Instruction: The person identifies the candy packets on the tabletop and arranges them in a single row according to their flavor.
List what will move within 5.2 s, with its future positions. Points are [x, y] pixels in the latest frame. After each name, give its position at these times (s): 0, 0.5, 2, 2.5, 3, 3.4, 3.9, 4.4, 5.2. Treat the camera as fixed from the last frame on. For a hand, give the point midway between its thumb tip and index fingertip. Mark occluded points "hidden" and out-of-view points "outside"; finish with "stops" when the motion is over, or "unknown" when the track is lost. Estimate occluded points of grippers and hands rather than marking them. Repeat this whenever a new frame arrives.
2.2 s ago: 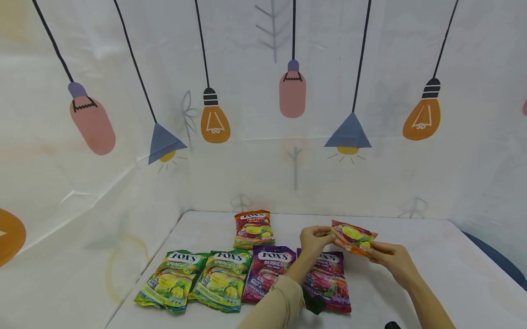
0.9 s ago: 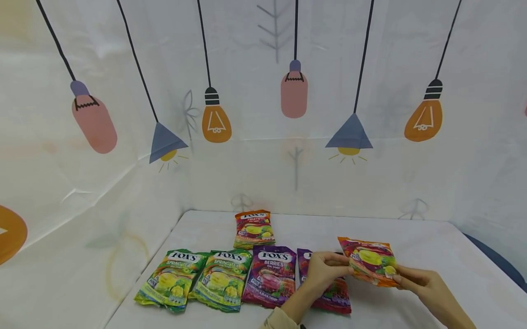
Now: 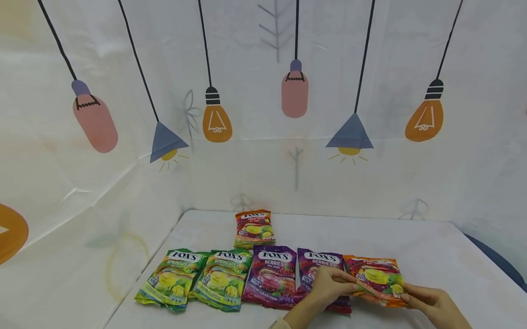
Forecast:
left hand: [361, 289] [364, 293] [363, 303] [363, 303] [365, 297] [360, 286] [344, 280] [326, 273] [304, 264]

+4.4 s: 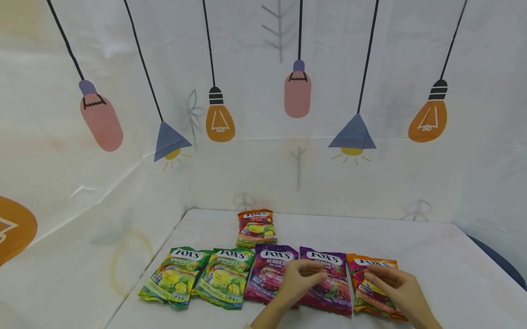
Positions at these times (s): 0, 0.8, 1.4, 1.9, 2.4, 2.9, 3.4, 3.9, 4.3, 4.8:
left hand: [327, 273] [305, 263] [290, 259] [281, 257] [269, 256] [260, 253] [251, 250] [244, 246] [239, 243] [236, 240]
right hand: [371, 273] [346, 265] [326, 257] [314, 254] [303, 252] [293, 250] [287, 248] [281, 242] [278, 239] [277, 235]

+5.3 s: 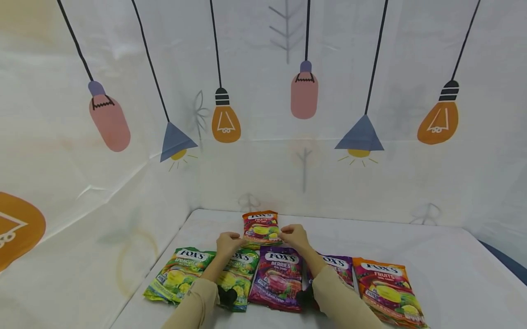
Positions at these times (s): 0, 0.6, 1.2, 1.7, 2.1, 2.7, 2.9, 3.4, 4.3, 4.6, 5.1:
orange Fox's Fruits candy packet: [262, 228] [261, 228] [263, 229] [267, 228] [273, 231] [280, 235] [282, 237] [289, 242] [307, 252] [317, 257] [328, 260]
left hand: [243, 241] [247, 243] [247, 237] [251, 235] [256, 239] [263, 246] [266, 247] [273, 253] [291, 265] [300, 270] [313, 274]
right hand: [281, 236] [280, 240] [278, 236] [282, 233] [289, 236] [297, 244] [300, 245] [309, 251] [329, 262] [340, 267] [355, 273]

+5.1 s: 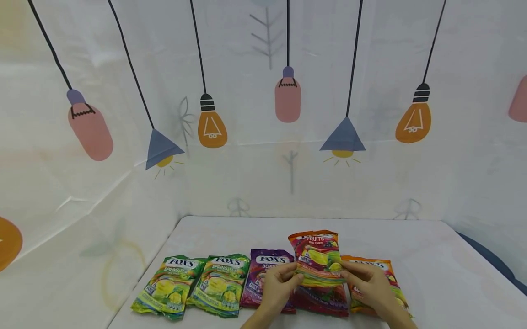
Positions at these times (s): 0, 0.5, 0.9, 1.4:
orange Fox's Fruits candy packet: [317, 258] [334, 264] [348, 268] [370, 277]
left hand: [303, 274] [321, 278] [335, 283] [357, 291]
right hand: [343, 270] [362, 276] [378, 283] [402, 293]

